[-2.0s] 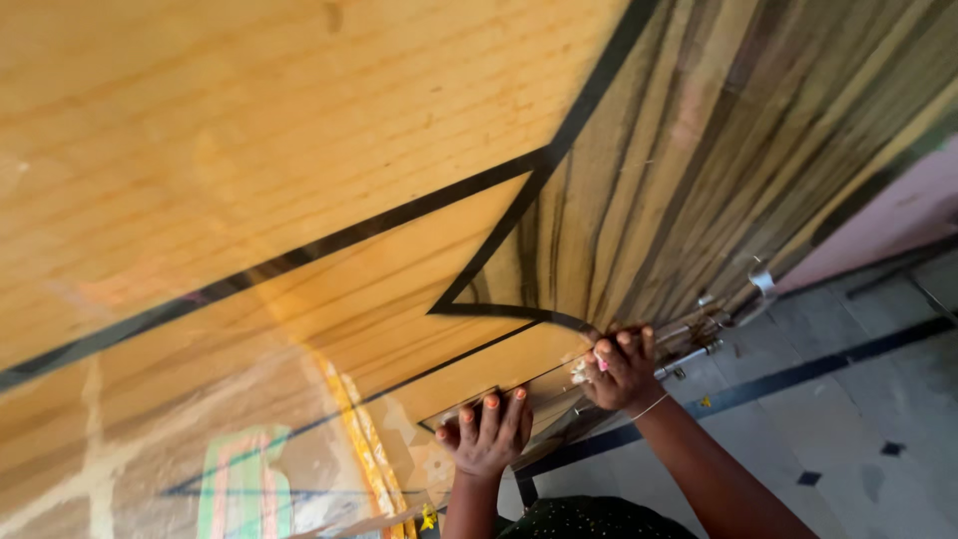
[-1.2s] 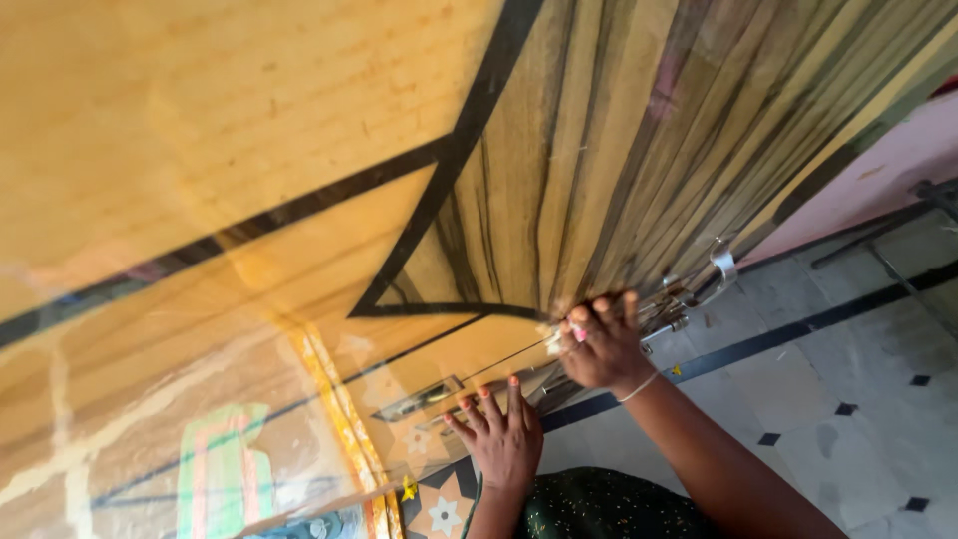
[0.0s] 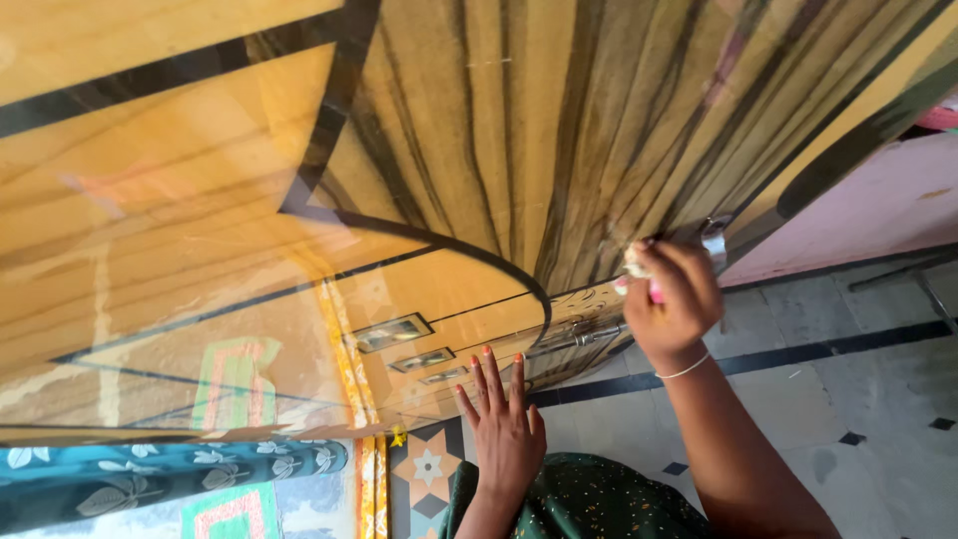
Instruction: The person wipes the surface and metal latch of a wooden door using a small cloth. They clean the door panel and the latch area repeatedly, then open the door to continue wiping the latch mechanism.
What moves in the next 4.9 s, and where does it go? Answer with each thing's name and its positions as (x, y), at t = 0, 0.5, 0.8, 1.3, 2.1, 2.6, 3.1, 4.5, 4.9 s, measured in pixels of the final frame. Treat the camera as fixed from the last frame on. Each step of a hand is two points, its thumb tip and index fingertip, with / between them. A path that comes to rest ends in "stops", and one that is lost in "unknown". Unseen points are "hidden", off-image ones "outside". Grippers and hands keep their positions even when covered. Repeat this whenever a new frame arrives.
small white and pink cloth: (641, 273) (627, 274) (686, 268) (531, 304) (484, 317) (476, 297) (499, 269) (447, 319) (474, 336)
left hand: (534, 409)/(515, 354) (525, 409)/(505, 358) (521, 401)/(498, 358) (516, 399)/(490, 352) (512, 405)/(498, 367) (512, 403)/(499, 362) (516, 401)/(502, 363) (516, 410)/(503, 367) (516, 409)/(504, 377)
right hand: (648, 251)/(642, 238) (625, 253)/(629, 249) (693, 252)/(732, 265) (514, 317)/(518, 291) (458, 336)/(443, 325) (482, 319)/(459, 306) (474, 308)/(477, 281) (438, 348)/(432, 331) (469, 361)/(460, 338)

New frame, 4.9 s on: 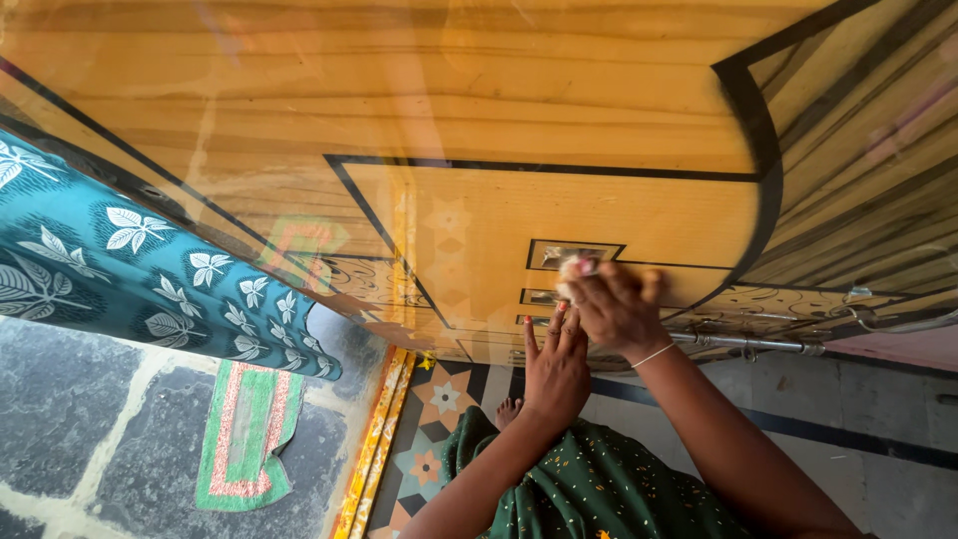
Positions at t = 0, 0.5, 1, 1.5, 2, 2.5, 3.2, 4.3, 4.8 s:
small white and pink cloth: (576, 273) (577, 278) (580, 280) (572, 287) (624, 268) (698, 268) (688, 272) (640, 286) (657, 296)
left hand: (577, 362)/(576, 330) (577, 358)/(577, 324) (579, 361)/(579, 320) (579, 359)/(578, 326) (587, 354)/(593, 323) (600, 293)/(585, 261) (594, 294)/(579, 266) (625, 342)/(610, 285) (638, 378)/(640, 316)
right hand: (560, 295)/(565, 268) (575, 305)/(562, 279) (574, 308)/(564, 280) (561, 320)/(552, 289) (604, 280)/(603, 263) (667, 286)/(698, 247) (650, 289)/(686, 254) (650, 306)/(638, 290) (679, 321)/(664, 303)

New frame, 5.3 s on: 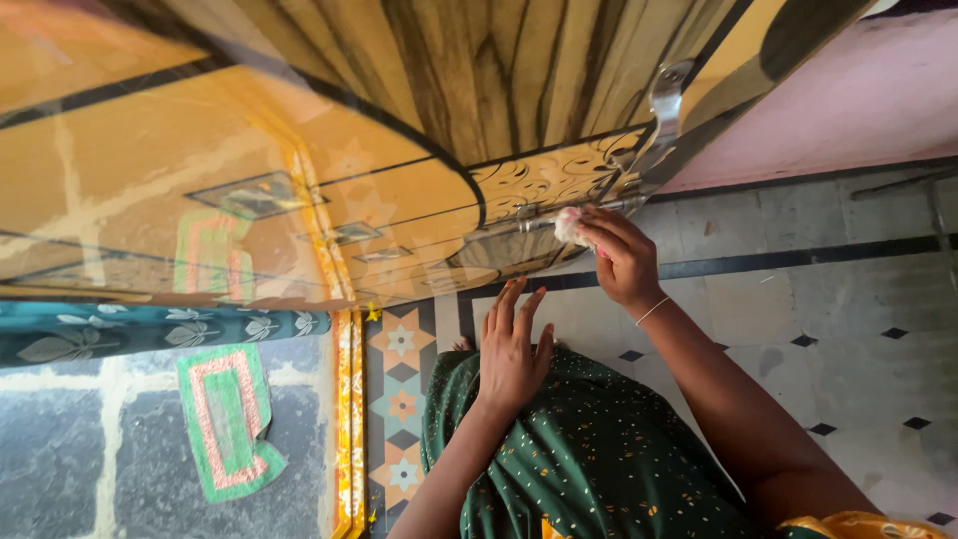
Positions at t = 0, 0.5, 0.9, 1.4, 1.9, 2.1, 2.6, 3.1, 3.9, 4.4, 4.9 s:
small white and pink cloth: (570, 226) (524, 281) (507, 303) (514, 294) (487, 246) (497, 250) (495, 236) (486, 241) (466, 242) (449, 247) (455, 248)
left hand: (548, 329)/(538, 289) (546, 324)/(507, 274) (511, 313)/(502, 288) (501, 306)/(514, 282) (490, 253)/(502, 225) (485, 263)/(485, 231) (493, 260)/(498, 228) (474, 257)/(477, 230) (457, 256)/(459, 239) (453, 248)/(453, 243) (450, 254)/(449, 239)
right hand: (598, 237)/(580, 224) (516, 294)/(515, 263) (509, 322)/(503, 274) (518, 295)/(512, 277) (556, 248)/(557, 224) (556, 247)/(554, 223) (549, 247)/(548, 219) (555, 243)/(547, 220) (544, 255)/(539, 217) (543, 260)/(540, 217) (549, 259)/(533, 222)

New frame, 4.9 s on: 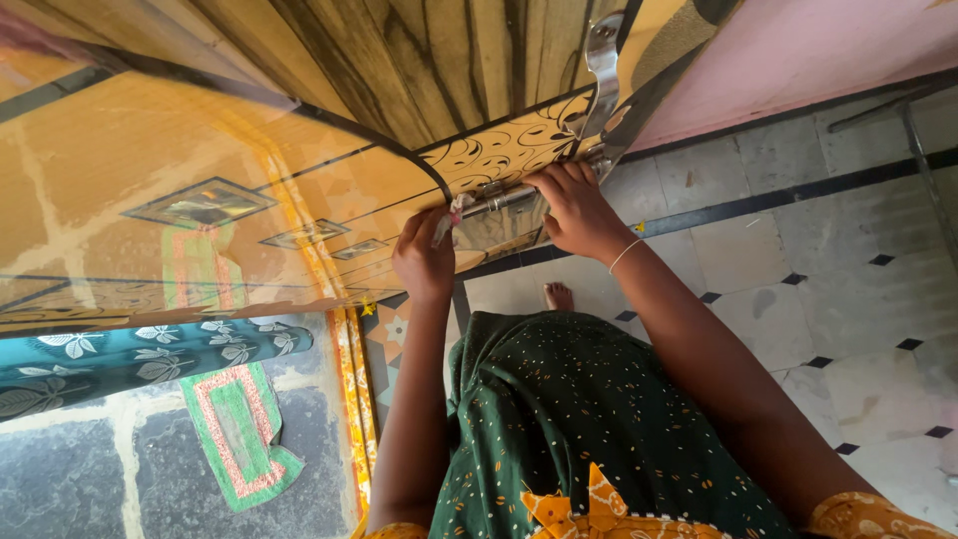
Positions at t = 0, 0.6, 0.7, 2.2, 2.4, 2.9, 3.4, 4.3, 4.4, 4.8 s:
small white and pink cloth: (452, 216) (436, 240) (467, 248) (547, 186) (573, 179) (613, 168) (582, 200) (549, 223) (550, 234) (557, 246)
steel latch bolt with hasp: (524, 192) (524, 192) (524, 192) (528, 188) (539, 183) (552, 186) stops
left hand: (447, 223)/(445, 207) (438, 245)/(429, 233) (468, 255)/(459, 241) (462, 229)/(470, 211) (462, 230)/(471, 220) (469, 221)/(476, 221) (470, 217)/(478, 218) (475, 214)/(481, 214) (476, 215)/(482, 214) (476, 226)/(484, 206)
right hand: (547, 218)/(528, 181) (563, 206)/(545, 194) (558, 217)/(542, 198) (562, 198)/(551, 180) (587, 189)/(577, 171) (624, 160)/(616, 160) (605, 192)/(597, 180) (533, 216)/(540, 228) (534, 226)/(542, 239) (544, 244)/(540, 249)

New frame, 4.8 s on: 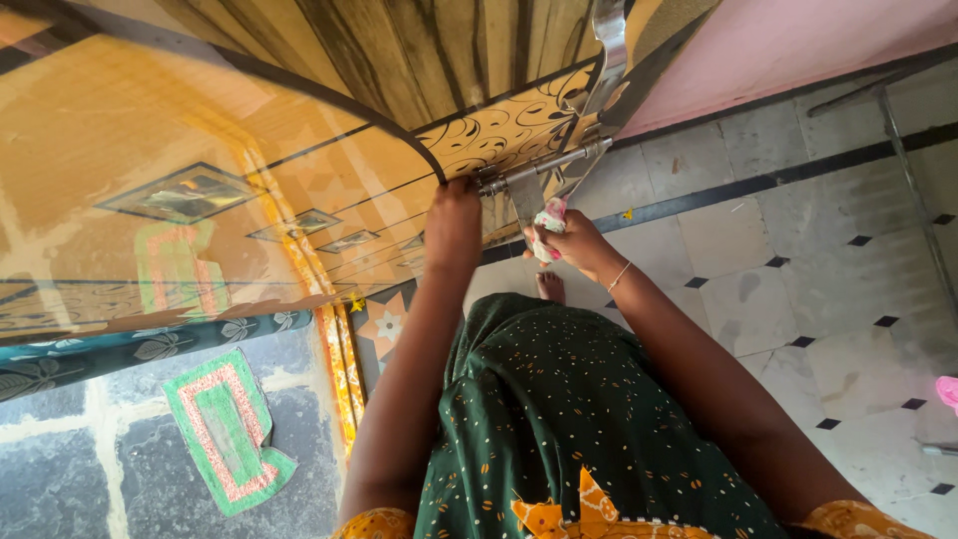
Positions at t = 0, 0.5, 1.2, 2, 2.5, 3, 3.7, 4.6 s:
small white and pink cloth: (548, 231) (552, 229) (571, 234) (505, 219) (509, 232) (547, 235) (569, 232) (603, 193)
left hand: (465, 210)/(472, 190) (470, 201)/(468, 198) (477, 207)/(485, 208) (485, 201)/(488, 197) (481, 196)/(486, 195) (481, 197)/(488, 196) (470, 209)/(472, 205) (524, 194)/(532, 173)
right hand: (534, 229)/(530, 234) (533, 219)/(540, 240) (547, 231)/(554, 238) (500, 218)/(497, 203) (517, 229)/(512, 208) (561, 238)/(551, 227) (547, 227)/(550, 215) (612, 168)/(595, 171)

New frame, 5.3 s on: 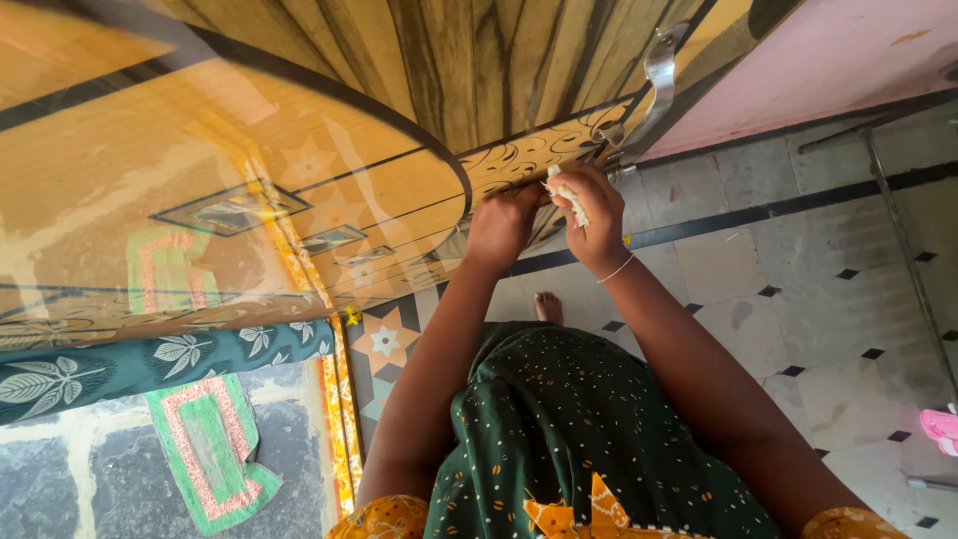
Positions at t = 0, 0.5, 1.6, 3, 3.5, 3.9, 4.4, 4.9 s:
small white and pink cloth: (567, 196) (576, 197) (580, 186) (561, 207) (584, 213) (587, 198) stops
left hand: (541, 201)/(542, 193) (537, 196)/(538, 185) (523, 200)/(536, 182) stops
right hand: (559, 188)/(556, 175) (589, 206)/(576, 175) (582, 203)/(573, 184) (560, 205)/(564, 200) (582, 215)/(599, 200) (587, 196)/(591, 182) (584, 187)/(587, 181) (586, 181)/(595, 188)

